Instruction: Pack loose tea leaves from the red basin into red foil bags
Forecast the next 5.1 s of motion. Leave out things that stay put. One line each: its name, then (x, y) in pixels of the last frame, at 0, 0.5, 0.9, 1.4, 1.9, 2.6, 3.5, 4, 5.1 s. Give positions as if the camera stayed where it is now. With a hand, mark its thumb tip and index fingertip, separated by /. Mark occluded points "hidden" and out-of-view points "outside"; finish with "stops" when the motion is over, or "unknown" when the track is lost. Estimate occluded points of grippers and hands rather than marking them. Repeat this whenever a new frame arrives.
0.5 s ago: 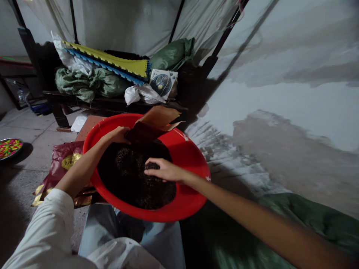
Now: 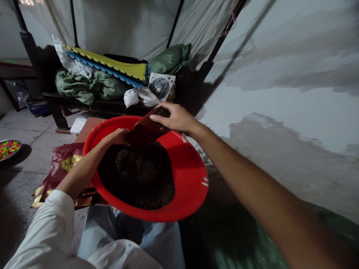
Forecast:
red foil bag: (149, 123) (144, 118) (149, 127) (143, 126) (145, 125) (144, 128) (143, 129) (151, 134) (148, 140)
right hand: (149, 118)/(151, 114) (179, 111)/(176, 101) (169, 119)/(168, 118) (170, 124)/(169, 126) unknown

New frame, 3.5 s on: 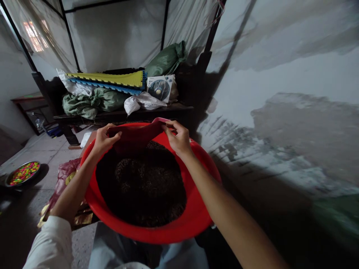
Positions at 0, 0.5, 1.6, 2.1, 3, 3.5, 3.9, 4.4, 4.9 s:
red foil bag: (134, 137) (140, 142) (137, 148) (136, 148) (138, 145) (137, 147) (138, 147) stops
left hand: (122, 133)/(119, 133) (130, 136)/(128, 137) (135, 142)/(134, 142) (134, 140)/(133, 141) (130, 137)/(130, 138) (131, 139)/(130, 139) (134, 141)/(133, 142) (135, 142)/(135, 141) (132, 140)/(132, 140)
right hand: (162, 125)/(162, 125) (153, 133)/(155, 122) (142, 140)/(138, 140) (144, 139)/(140, 140) (147, 137)/(143, 135) (145, 138)/(142, 137) (144, 139)/(142, 140) (147, 137)/(143, 139) (150, 136)/(146, 136)

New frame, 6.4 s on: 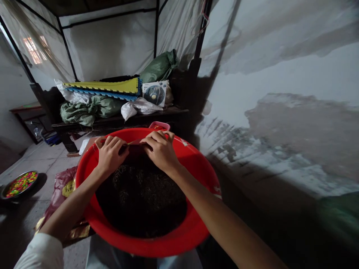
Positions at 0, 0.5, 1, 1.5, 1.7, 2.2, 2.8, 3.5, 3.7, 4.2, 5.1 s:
red foil bag: (136, 152) (137, 152) (137, 154) (136, 152) (135, 152) (134, 153) (134, 154) (132, 152) (132, 152) (132, 145) (134, 142)
left hand: (127, 146)/(125, 146) (127, 146)/(128, 146) (129, 148)/(130, 148) (126, 145)/(127, 146) (127, 145)/(127, 146) (131, 149)/(130, 148) (131, 148)/(129, 148) (127, 145)/(125, 144) (128, 146)/(126, 146) (119, 140)/(118, 140) (115, 138)/(114, 137)
right hand: (144, 142)/(141, 143) (148, 140)/(143, 143) (143, 144)/(138, 145) (146, 142)/(142, 142) (144, 143)/(140, 143) (140, 146)/(135, 146) (138, 145)/(139, 150) (142, 144)/(139, 144) (142, 144)/(139, 143) (153, 136)/(150, 134) (166, 131)/(163, 129)

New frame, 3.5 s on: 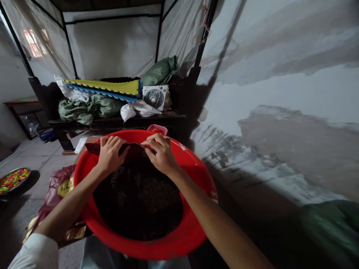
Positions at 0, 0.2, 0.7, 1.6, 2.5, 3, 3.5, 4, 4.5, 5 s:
red foil bag: (134, 153) (134, 153) (134, 146) (136, 144) (136, 144) (134, 145) (133, 151) (132, 151) (129, 149) (128, 149)
left hand: (128, 146)/(127, 145) (129, 146)/(127, 146) (121, 140)/(119, 140) (117, 138)/(116, 137) (116, 138)/(115, 139) (118, 140)/(116, 137) (122, 145)/(130, 141) (124, 145)/(125, 145) (121, 141)/(121, 141) (121, 143)/(122, 143)
right hand: (144, 146)/(141, 145) (144, 146)/(141, 144) (155, 138)/(152, 137) (167, 134)/(165, 132) (168, 134)/(167, 132) (158, 137)/(157, 135) (145, 144)/(143, 141) (145, 146)/(143, 139) (143, 143)/(147, 141) (141, 147)/(140, 145)

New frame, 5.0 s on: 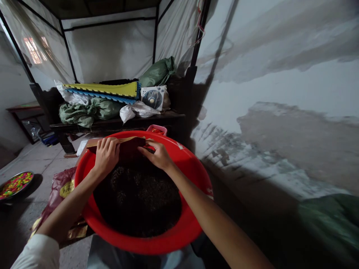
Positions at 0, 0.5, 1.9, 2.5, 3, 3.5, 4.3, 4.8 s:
red foil bag: (126, 150) (126, 151) (126, 153) (122, 144) (84, 132) outside (9, 250) outside
left hand: (119, 144)/(119, 144) (120, 145)/(121, 146) (121, 147)/(122, 146) (112, 137)/(110, 137) (58, 105)/(55, 107) outside (2, 234)/outside outside
right hand: (138, 148)/(137, 145) (139, 149)/(137, 144) (135, 156)/(136, 156) (144, 142)/(145, 141) (127, 192)/(130, 173) (112, 208)/(115, 183) unknown

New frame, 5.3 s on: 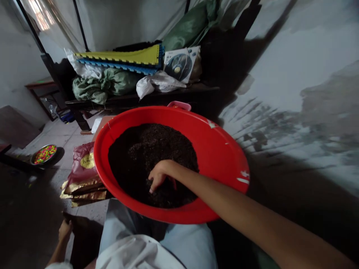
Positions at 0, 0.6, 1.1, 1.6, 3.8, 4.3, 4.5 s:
red foil bag: (83, 235) (87, 238) (89, 235) (92, 231) stops
red foil bag: (84, 163) (84, 163) (84, 163) (84, 163) hidden (143, 147) (141, 145)
left hand: (75, 221)/(73, 221) (87, 227)/(83, 233) unknown
right hand: (152, 199)/(153, 188) (165, 200)/(155, 187) (168, 194)/(154, 181) (162, 188)/(149, 179) (171, 151)/(170, 150) (168, 153)/(170, 154) (166, 159)/(166, 156)

